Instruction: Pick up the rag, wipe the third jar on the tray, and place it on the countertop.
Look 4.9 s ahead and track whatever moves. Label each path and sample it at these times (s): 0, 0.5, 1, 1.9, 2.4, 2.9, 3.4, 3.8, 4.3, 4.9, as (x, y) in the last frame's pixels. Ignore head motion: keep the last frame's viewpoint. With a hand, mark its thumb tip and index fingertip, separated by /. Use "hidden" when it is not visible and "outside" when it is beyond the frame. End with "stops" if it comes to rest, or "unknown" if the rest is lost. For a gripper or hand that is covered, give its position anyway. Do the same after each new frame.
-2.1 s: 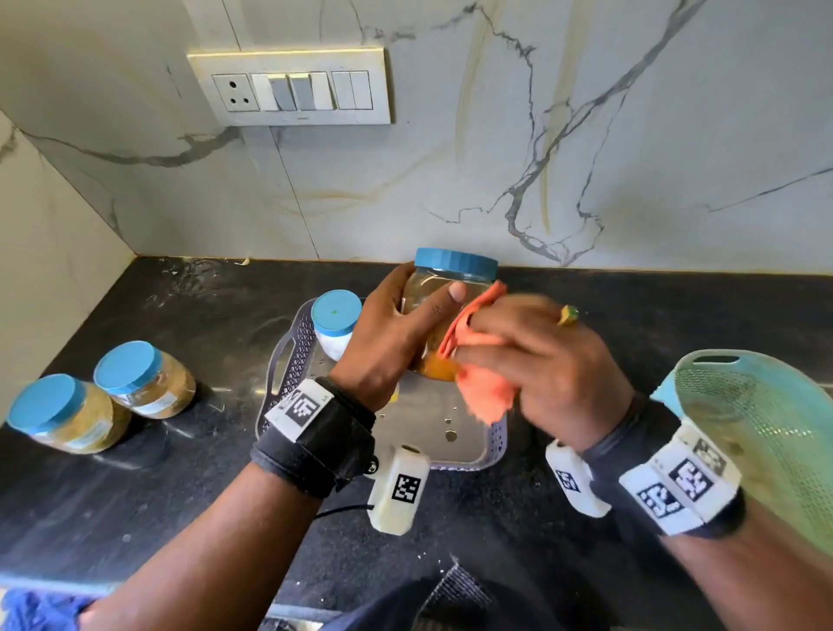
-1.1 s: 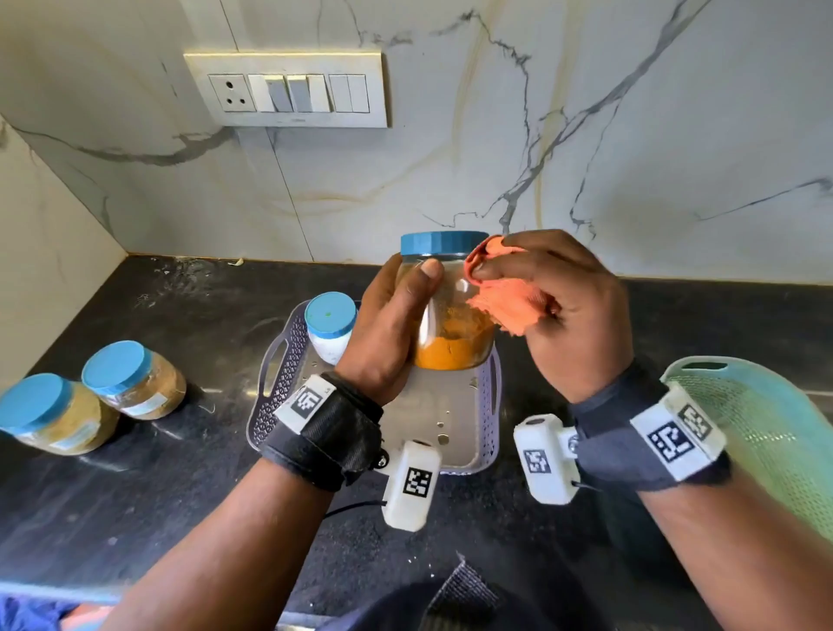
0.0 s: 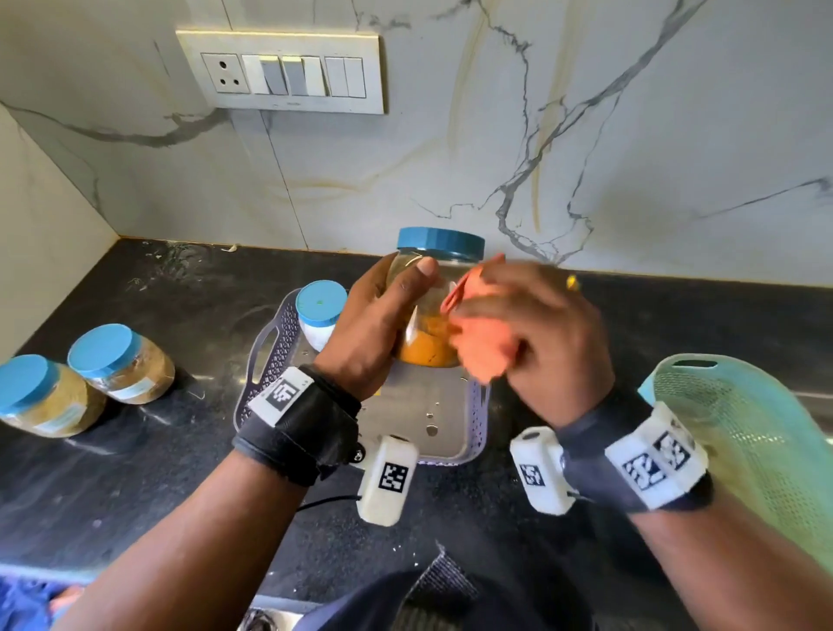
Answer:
orange rag: (483, 336) (521, 293) (448, 394) (463, 387) (468, 396) (452, 399) (496, 324) (510, 310) (427, 385) (473, 380)
blue-lidded chicken masala jar: (435, 297) (452, 305) (440, 302) (439, 295) (430, 293) (431, 307) (440, 326) (445, 318) (440, 305) (433, 306)
left hand: (431, 264)/(441, 271) (438, 269)/(454, 275) (422, 261)/(445, 275) (431, 250)/(441, 266) (418, 246)/(428, 263) (453, 296)/(434, 276) (447, 282)/(450, 279) (459, 267)/(466, 280) (443, 268)/(438, 263) (438, 270)/(436, 265)
right hand: (474, 314)/(461, 306) (500, 289)/(495, 276) (446, 360)/(431, 359) (467, 358)/(441, 355) (461, 371)/(440, 366) (445, 368)/(429, 370) (489, 324)/(471, 304) (489, 314)/(480, 293) (430, 382)/(422, 393) (465, 355)/(451, 349)

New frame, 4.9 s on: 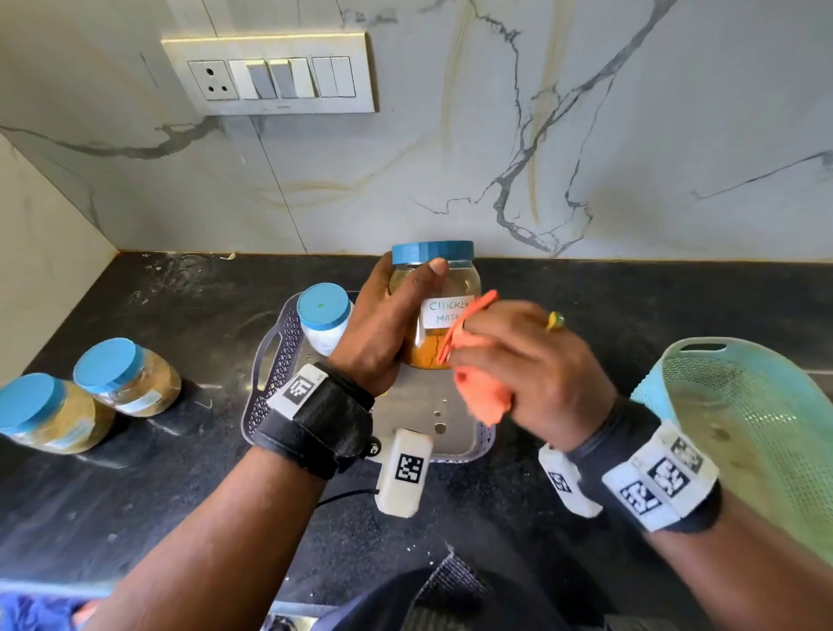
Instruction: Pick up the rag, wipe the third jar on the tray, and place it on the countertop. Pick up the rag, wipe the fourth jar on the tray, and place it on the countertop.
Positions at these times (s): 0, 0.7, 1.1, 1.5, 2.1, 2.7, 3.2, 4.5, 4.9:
orange rag: (479, 377) (470, 368) (470, 350) (347, 420) (328, 414) (346, 405) (436, 395) (448, 343) (417, 306)
blue-lidded chicken masala jar: (435, 304) (414, 305) (389, 344) (222, 405) (158, 355) (181, 355) (176, 347) stops
blue-lidded red chilli powder jar: hidden hidden hidden (382, 320) (382, 320) (382, 320) (382, 320) (368, 318) (344, 328)
left hand: (438, 267)/(436, 263) (408, 261)/(415, 261) (382, 306)/(388, 290) (240, 361)/(242, 330) (175, 351)/(163, 303) (187, 361)/(184, 310) (311, 324)/(292, 250) (397, 352)/(382, 289) (365, 375)/(339, 279)
right hand: (470, 353)/(455, 347) (454, 361)/(447, 348) (460, 351)/(447, 332) (345, 410)/(314, 405) (335, 411)/(292, 399) (351, 400)/(315, 384) (436, 392)/(413, 374) (443, 333)/(432, 312) (419, 308)/(412, 264)

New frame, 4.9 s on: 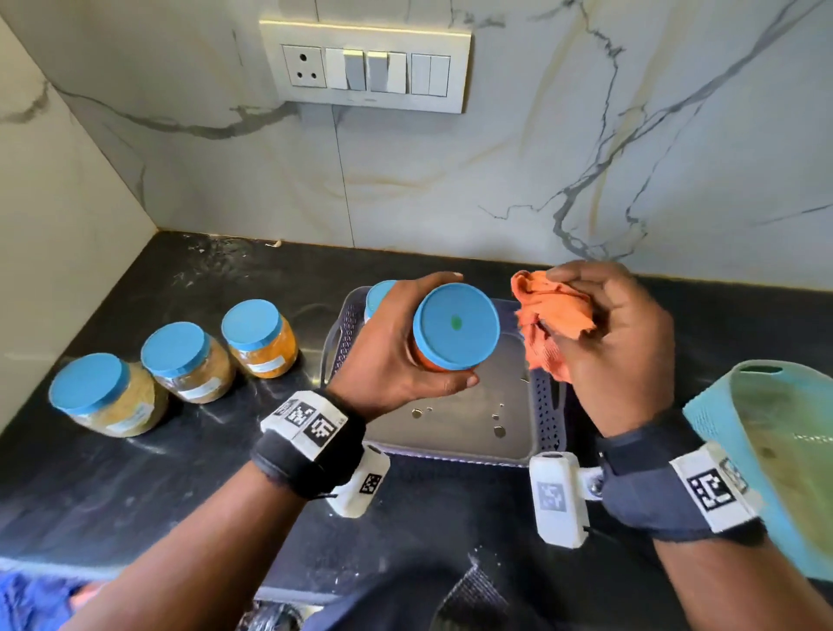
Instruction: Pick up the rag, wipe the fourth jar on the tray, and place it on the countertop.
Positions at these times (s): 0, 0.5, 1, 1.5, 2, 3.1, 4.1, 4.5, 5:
orange rag: (549, 316) (463, 335) (501, 330) (465, 364) (504, 334) (529, 328) (504, 370) (536, 339) (514, 320)
blue-lidded red chilli powder jar: (450, 330) (443, 330) (461, 332) (466, 324) (478, 340) (485, 330) (482, 318) (487, 325) (481, 329)
left hand: (471, 379)/(451, 282) (473, 375)/(460, 297) (489, 372)/(483, 298) (488, 373)/(483, 294) (502, 380)/(498, 299) (513, 376)/(505, 293) (508, 363)/(493, 279) (504, 369)/(500, 287) (497, 370)/(501, 286)
right hand: (546, 318)/(553, 275) (496, 335)/(462, 315) (505, 324)/(498, 310) (483, 363)/(467, 343) (525, 333)/(504, 309) (533, 324)/(527, 306) (523, 366)/(494, 347) (566, 333)/(529, 315) (554, 303)/(514, 290)

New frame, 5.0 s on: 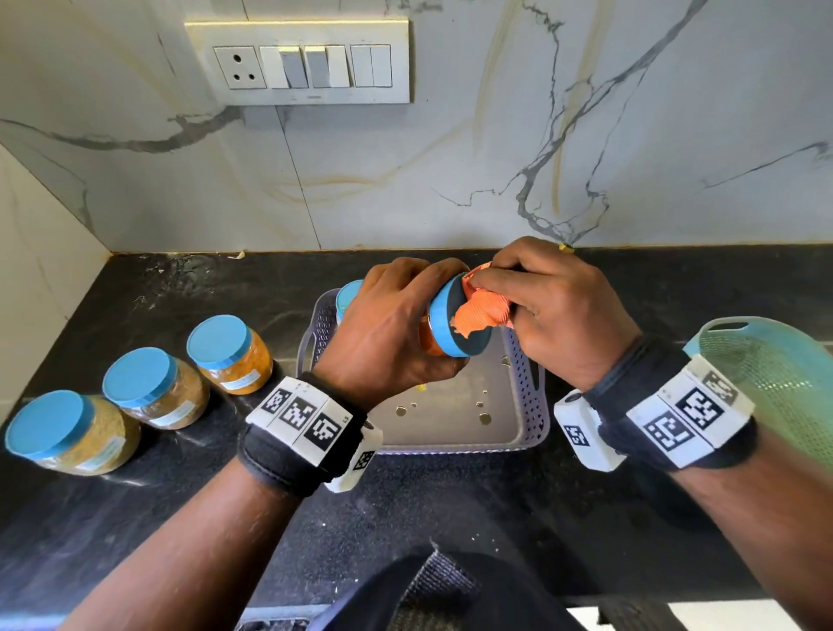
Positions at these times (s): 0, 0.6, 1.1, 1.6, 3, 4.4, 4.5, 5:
orange rag: (480, 307) (475, 297) (528, 285) (471, 300) (507, 258) (456, 378) (467, 361) (475, 374)
blue-lidded red chilli powder jar: (450, 319) (457, 324) (449, 336) (442, 326) (458, 321) (437, 288) (441, 294) (445, 280)
left hand: (470, 358)/(465, 274) (482, 360)/(464, 279) (475, 332)/(452, 287) (443, 279)/(444, 285) (455, 269)/(464, 264) (430, 252)/(438, 257) (436, 258)/(446, 263) (433, 241)/(434, 253)
right hand: (517, 285)/(477, 276) (482, 297)/(470, 277) (524, 283)/(506, 265) (490, 300)/(460, 269) (527, 260)/(488, 234) (467, 353)/(439, 356) (482, 332)/(449, 333) (489, 349)/(455, 347)

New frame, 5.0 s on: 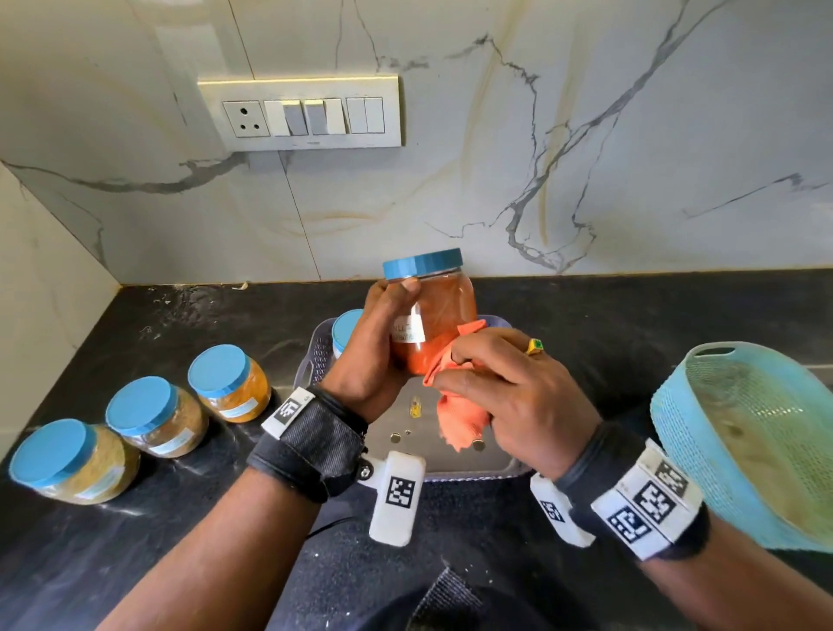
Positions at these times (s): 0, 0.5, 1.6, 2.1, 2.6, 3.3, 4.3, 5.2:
orange rag: (458, 401) (517, 307) (518, 386) (547, 347) (577, 305) (515, 443) (545, 414) (547, 399)
blue-lidded red chilli powder jar: (431, 311) (462, 335) (496, 323) (504, 331) (517, 327) (517, 324) (498, 291) (501, 314)
left hand: (417, 276)/(423, 285) (463, 306)/(464, 306) (502, 314)/(495, 315) (513, 297)/(505, 301) (518, 287)/(507, 289) (542, 319)/(502, 290) (478, 264)/(516, 267) (503, 281)/(502, 286)
right hand: (471, 376)/(439, 375) (522, 313)/(493, 285) (522, 357)/(503, 354) (557, 329)/(531, 321) (573, 309)/(559, 291) (510, 407)/(498, 410) (532, 392)/(524, 381) (539, 374)/(524, 364)

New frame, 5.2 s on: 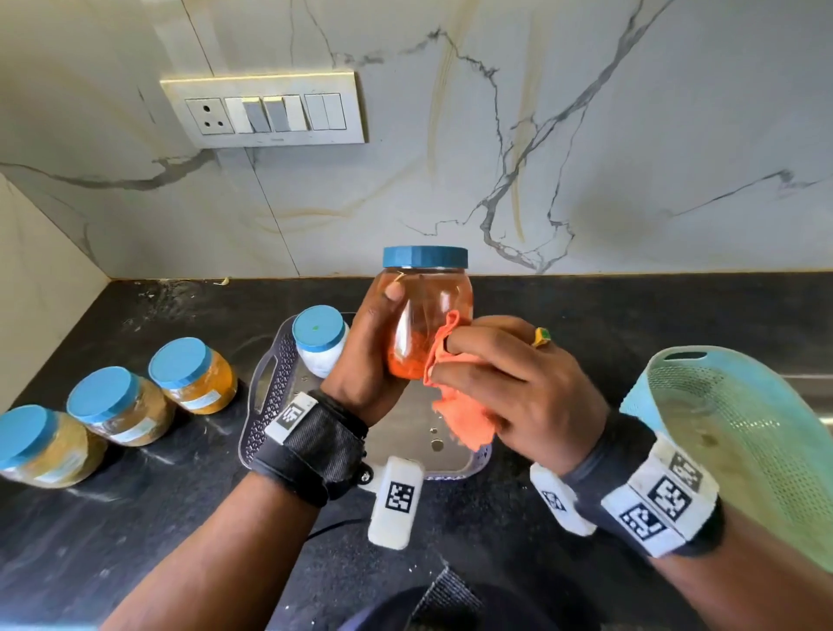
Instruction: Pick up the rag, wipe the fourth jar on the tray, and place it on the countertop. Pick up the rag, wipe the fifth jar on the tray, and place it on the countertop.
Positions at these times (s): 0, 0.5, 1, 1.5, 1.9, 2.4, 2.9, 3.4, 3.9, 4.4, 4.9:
orange rag: (461, 397) (473, 397) (496, 306) (469, 357) (490, 316) (426, 358) (310, 421) (273, 432) (297, 422) (366, 401) (450, 372)
blue-lidded red chilli powder jar: (427, 310) (428, 307) (438, 328) (426, 311) (421, 325) (366, 350) (261, 362) (116, 470) (96, 483) (79, 489) (79, 489)
left hand: (412, 275)/(440, 282) (406, 267)/(448, 273) (434, 290)/(431, 274) (413, 265)/(439, 275) (388, 285)/(439, 285) (333, 323)/(379, 316) (239, 332)/(255, 314) (112, 477)/(70, 424) (92, 499)/(41, 451) (182, 433)/(124, 379) (335, 357)/(270, 304)
right hand: (455, 371)/(439, 361) (456, 383)/(442, 364) (505, 306)/(484, 275) (471, 341)/(452, 320) (482, 307)/(463, 281) (425, 351)/(403, 332) (307, 427)/(284, 399) (276, 422)/(238, 417) (299, 416)/(265, 408) (367, 397)/(338, 380) (449, 371)/(432, 348)

